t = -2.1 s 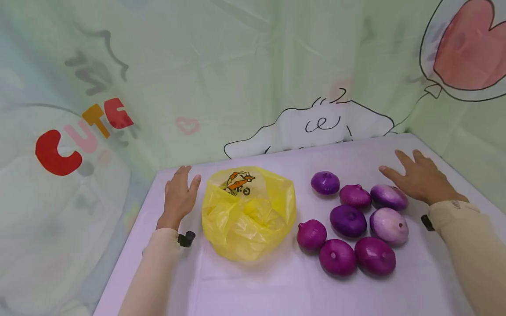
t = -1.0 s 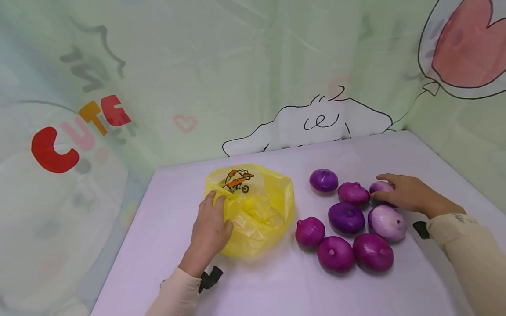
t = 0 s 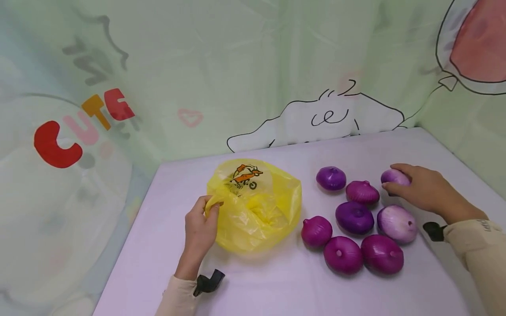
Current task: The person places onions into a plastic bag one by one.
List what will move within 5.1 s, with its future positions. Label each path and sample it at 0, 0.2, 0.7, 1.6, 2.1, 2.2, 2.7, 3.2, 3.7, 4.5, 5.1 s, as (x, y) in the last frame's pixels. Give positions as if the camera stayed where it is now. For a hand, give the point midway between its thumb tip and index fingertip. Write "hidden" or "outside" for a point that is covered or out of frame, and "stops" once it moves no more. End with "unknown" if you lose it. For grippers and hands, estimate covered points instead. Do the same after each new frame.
yellow plastic bag: (255, 206) (255, 206) (256, 206) (257, 206) (256, 206) (256, 207) (251, 208) (245, 210) (238, 214) (253, 187) (255, 192)
white and purple onion: (395, 180) (390, 172) (361, 161) (302, 163) (280, 173) (278, 174) (264, 182) (255, 189) (248, 197) (241, 212) (239, 221)
right hand: (400, 175) (392, 168) (362, 158) (304, 161) (281, 172) (279, 173) (265, 182) (256, 189) (249, 197) (243, 211) (242, 220)

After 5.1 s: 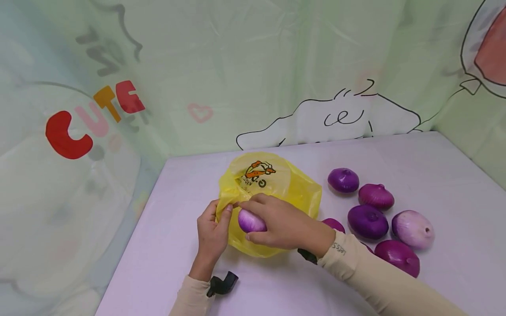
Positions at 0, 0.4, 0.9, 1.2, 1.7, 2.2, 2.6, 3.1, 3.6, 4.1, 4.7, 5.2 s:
yellow plastic bag: (267, 191) (267, 193) (267, 198) (267, 200) (267, 202) (267, 202) (267, 201) (267, 193) (266, 205) stops
white and purple onion: (251, 221) (251, 226) (251, 230) (251, 234) (251, 239) (252, 239) (252, 238) stops
right hand: (254, 220) (254, 225) (255, 229) (255, 233) (256, 237) (257, 237) (257, 233) (266, 221) (292, 211) (334, 215) (372, 230) (383, 250)

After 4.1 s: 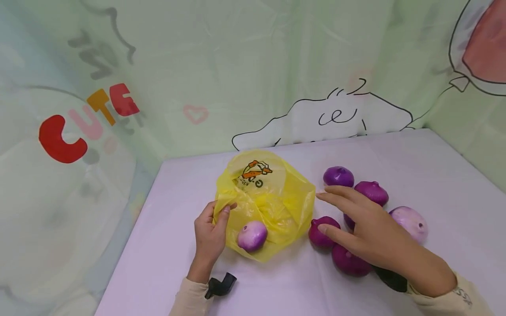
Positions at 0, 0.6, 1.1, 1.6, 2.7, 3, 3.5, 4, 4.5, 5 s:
magenta onion: (390, 251) (390, 251) (390, 251) (391, 252) (390, 251) (391, 250) (389, 244) (381, 234) (368, 224) (353, 212)
right hand: (330, 213) (367, 227) (379, 245) (389, 253) (390, 253) (391, 250) (388, 246) (381, 238) (370, 229) (357, 220)

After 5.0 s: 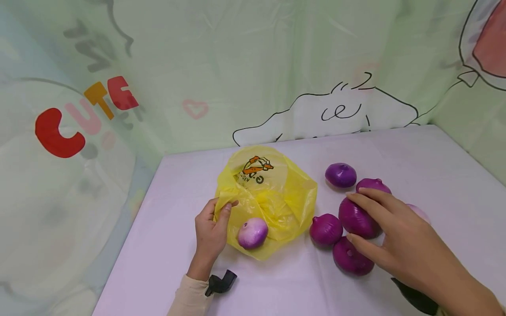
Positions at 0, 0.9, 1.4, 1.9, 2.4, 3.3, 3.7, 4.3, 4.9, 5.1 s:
yellow plastic bag: (266, 203) (266, 203) (265, 202) (265, 202) (264, 202) (263, 202) (259, 201) stops
magenta onion: (359, 217) (339, 212) (331, 210) (322, 207) (309, 204) (287, 203) (279, 205) (271, 212) (271, 219) (270, 222)
right hand: (359, 219) (339, 212) (332, 211) (323, 208) (311, 205) (290, 202) (285, 204) (278, 211) (278, 221) (277, 223)

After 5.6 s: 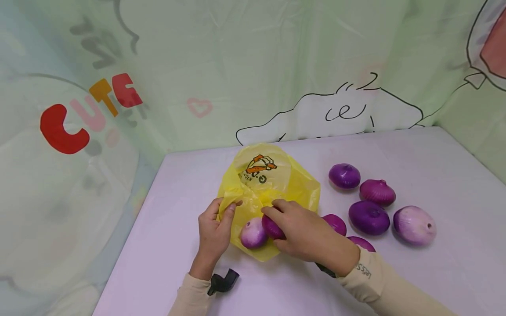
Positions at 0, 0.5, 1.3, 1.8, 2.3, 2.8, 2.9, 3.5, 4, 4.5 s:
magenta onion: (274, 226) (279, 232) (285, 233) stops
magenta onion: (362, 244) (362, 244) (362, 244) (362, 244) (362, 244) (362, 244) (362, 244) (362, 244) (354, 256) (353, 256)
right hand: (280, 227) (281, 226) (288, 224) (304, 224) (327, 225) (351, 234) (354, 236) (362, 249) (357, 256) (357, 257)

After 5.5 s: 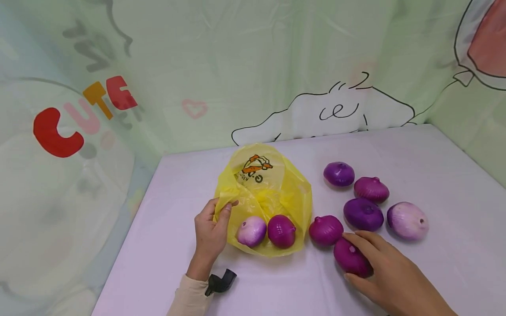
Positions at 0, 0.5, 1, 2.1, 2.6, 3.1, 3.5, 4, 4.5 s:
magenta onion: (352, 256) (354, 255) (352, 247) (327, 219) (312, 211) (297, 204) (286, 203) (278, 202) (272, 201)
right hand: (354, 256) (357, 257) (353, 247) (333, 221) (319, 212) (304, 204) (295, 203) (288, 201) (281, 201)

